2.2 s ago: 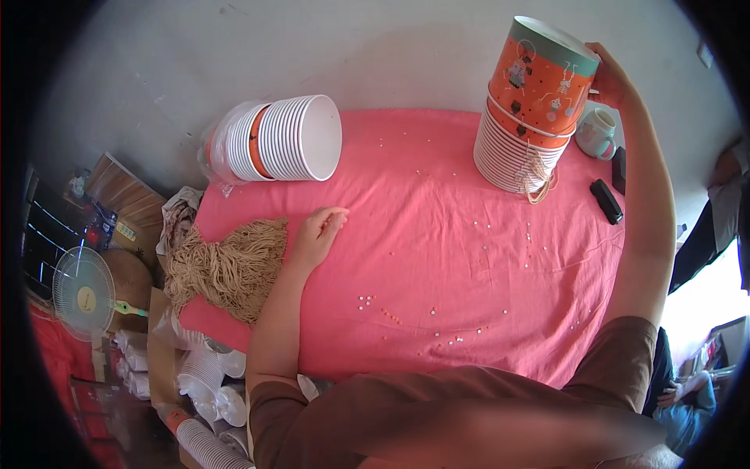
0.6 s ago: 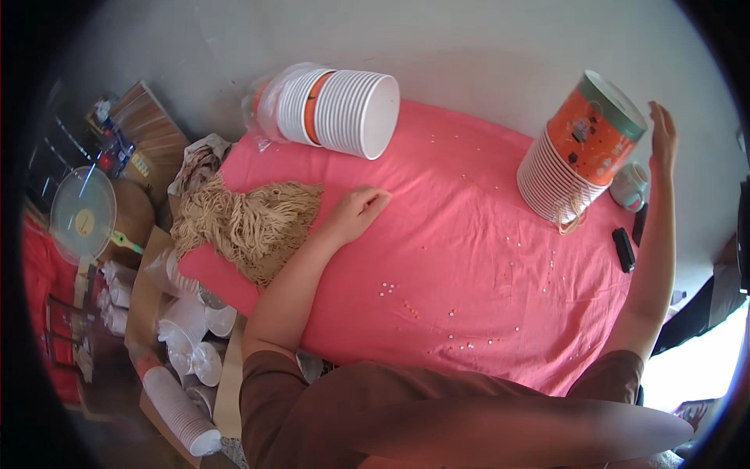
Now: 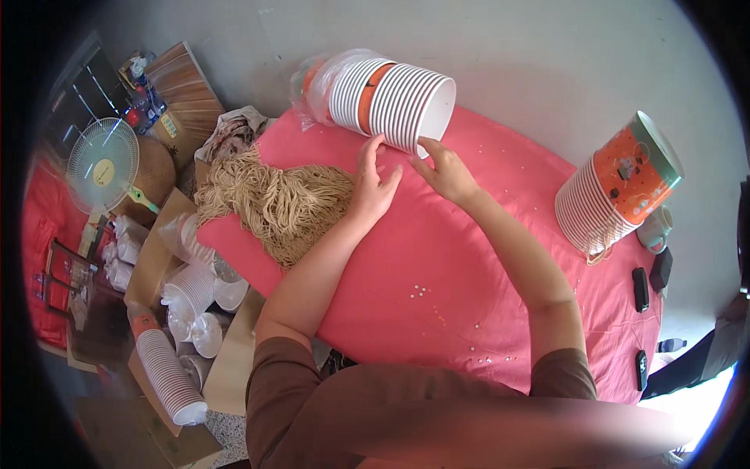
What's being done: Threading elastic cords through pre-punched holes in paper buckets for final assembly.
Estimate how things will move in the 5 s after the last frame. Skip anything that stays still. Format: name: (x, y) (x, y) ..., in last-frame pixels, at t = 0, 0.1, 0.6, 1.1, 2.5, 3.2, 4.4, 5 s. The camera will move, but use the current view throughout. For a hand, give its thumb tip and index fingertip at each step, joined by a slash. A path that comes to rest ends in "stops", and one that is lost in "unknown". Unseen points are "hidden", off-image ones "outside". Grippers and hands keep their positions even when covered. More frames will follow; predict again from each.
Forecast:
orange paper bucket with white interior: (435, 116) (431, 114) (431, 119) (450, 129) (479, 213) (498, 209) stops
tan elastic cord: hidden hidden hidden hidden hidden (331, 191) (389, 194) (383, 179)
left hand: (402, 170)/(383, 137) (398, 168)/(374, 133) (399, 169)/(366, 129) (398, 170)/(368, 129) (335, 165)/(330, 162) (329, 196)/(328, 191) (401, 193)/(398, 185) (404, 179)/(405, 179)
right hand: (414, 159)/(417, 142) (405, 153)/(407, 140) (405, 157)/(408, 154) (440, 171)/(442, 163) (450, 261)/(465, 254) (461, 245)/(476, 238) (470, 243)/(475, 243) (456, 245)/(476, 243)

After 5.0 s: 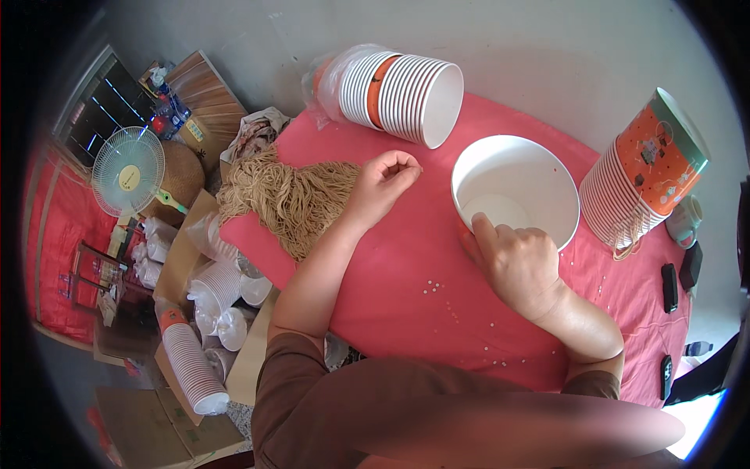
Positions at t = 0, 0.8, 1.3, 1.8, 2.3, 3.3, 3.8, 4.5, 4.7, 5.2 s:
tan elastic cord: (396, 171) (414, 188) (422, 204) (446, 225) (450, 238) (468, 237) (465, 235) (458, 211) (460, 210) (473, 205)
left hand: (418, 171)/(419, 171) (436, 186)/(439, 189) (447, 198)/(450, 202) (463, 227)/(465, 220) (460, 241)/(467, 242) (462, 240)/(470, 241) (466, 244)/(464, 240) (459, 218)/(450, 211) (462, 215)/(456, 210) (463, 213)/(459, 201)
right hand: (471, 239)/(491, 237) (486, 239)/(486, 226) (477, 236)/(490, 229) (480, 236)/(484, 202) (484, 264)/(474, 230) (487, 265)/(481, 243) (493, 238)/(496, 222) (511, 209)/(514, 201) (509, 208)/(510, 198) (513, 194)/(510, 186)

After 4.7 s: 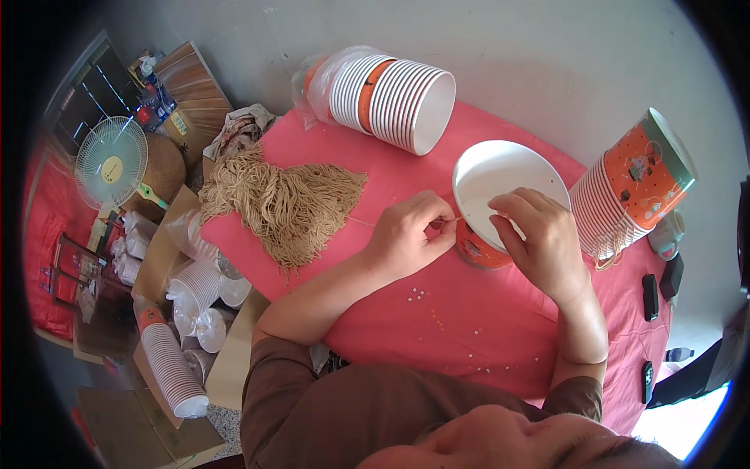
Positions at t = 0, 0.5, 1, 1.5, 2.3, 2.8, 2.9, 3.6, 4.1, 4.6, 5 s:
tan elastic cord: (450, 219) (462, 215) (506, 209) (510, 239) (496, 228) (490, 211) (489, 211) (487, 214) (472, 211) (497, 228) (485, 246)
left hand: (450, 224)/(445, 219) (452, 222)/(448, 210) (429, 217)/(425, 210) (432, 219)/(437, 217) (412, 206)/(436, 200) (430, 206)/(434, 202) (436, 202)/(441, 200) (471, 220)/(474, 218) (459, 202)/(468, 205) (459, 208)/(462, 206) (464, 216)/(468, 214)
right hand: (499, 219)/(501, 210) (502, 205)/(500, 198) (697, 193)/(684, 172) (673, 334)/(645, 307) (525, 241)/(529, 238) (517, 211)/(517, 205) (514, 211)/(513, 205) (503, 201)/(502, 192) (486, 220)/(489, 209) (504, 202)/(513, 195) (482, 218)/(492, 210)

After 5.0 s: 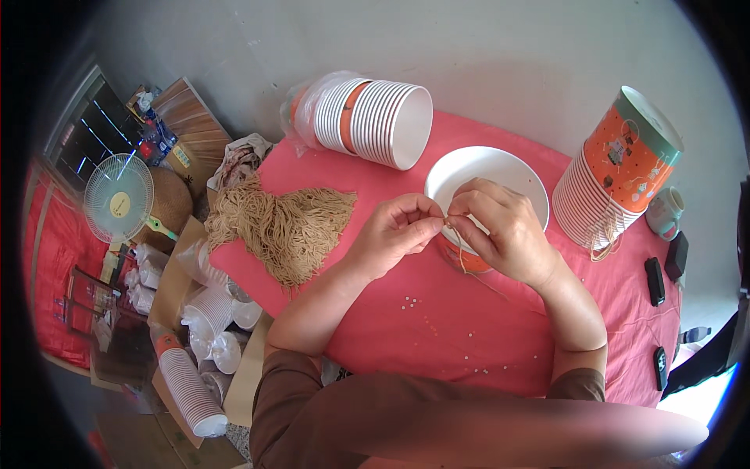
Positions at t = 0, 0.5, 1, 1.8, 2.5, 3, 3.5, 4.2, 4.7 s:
left hand: (438, 224)/(443, 221) (444, 228)/(446, 220) (441, 230)/(437, 226) (436, 219)/(436, 216) (426, 214)/(437, 213) (431, 223)/(441, 215) (436, 223)/(439, 214) (436, 218)/(436, 214) (439, 233)/(439, 222)
right hand: (454, 223)/(461, 215) (451, 223)/(461, 215) (457, 225)/(457, 219) (447, 237)/(459, 217) (457, 227)/(458, 218) (458, 221)/(461, 216) (461, 224)/(463, 220) (471, 226)/(474, 217) (459, 246)/(456, 230)

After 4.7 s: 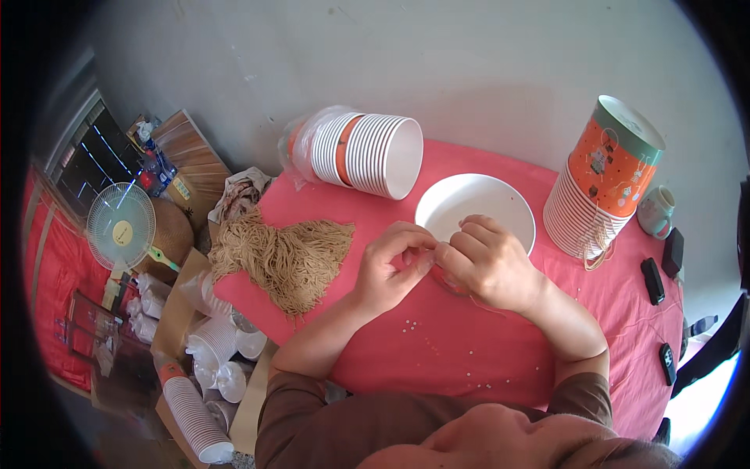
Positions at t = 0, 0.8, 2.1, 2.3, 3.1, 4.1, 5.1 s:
orange paper bucket with white interior: (473, 225) (473, 225) (471, 232) (471, 234) (457, 211) stops
tan elastic cord: (445, 264) (452, 279) (484, 212) (478, 213) (447, 234) (467, 216) (462, 219)
left hand: (433, 256)/(433, 246) (437, 262)/(432, 254) (428, 247)/(424, 241) (420, 241)/(422, 233) (397, 212)/(394, 195) (414, 237)/(422, 227) (426, 254)/(429, 251)
right hand: (452, 267)/(449, 252) (454, 266)/(455, 249) (510, 209)/(512, 199) (504, 209)/(509, 201) (482, 279)/(469, 268) (482, 231)/(472, 222) (471, 237)/(457, 208)

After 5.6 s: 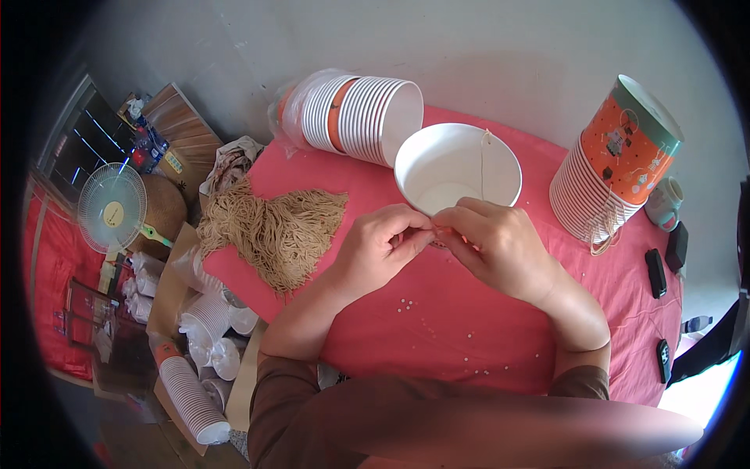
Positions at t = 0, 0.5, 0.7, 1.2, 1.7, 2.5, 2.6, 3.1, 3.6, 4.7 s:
orange paper bucket with white interior: (457, 183) (457, 183) (458, 185) (484, 179) (486, 180) (484, 194) (483, 195) (487, 194) (480, 195) (480, 195)
tan elastic cord: (482, 184) (478, 169) (473, 168) (507, 176) (508, 180) (506, 179) (503, 178) (509, 178) (466, 197) (457, 192)
left hand: (430, 236)/(427, 228) (412, 208)/(415, 197) (404, 203)/(415, 188) (421, 229)/(432, 219) (422, 232)/(435, 220) (426, 223)/(423, 214) (423, 223)/(421, 212) (426, 218)/(420, 210) (391, 181)/(399, 183) (431, 188)/(432, 187)
right hand: (451, 245)/(444, 224) (456, 226)/(459, 213) (459, 214)/(464, 206) (460, 228)/(460, 221) (457, 236)/(455, 226) (451, 240)/(454, 230) (451, 239)/(454, 228) (453, 233)/(459, 224) (477, 201)/(478, 192) (474, 195)/(465, 181)

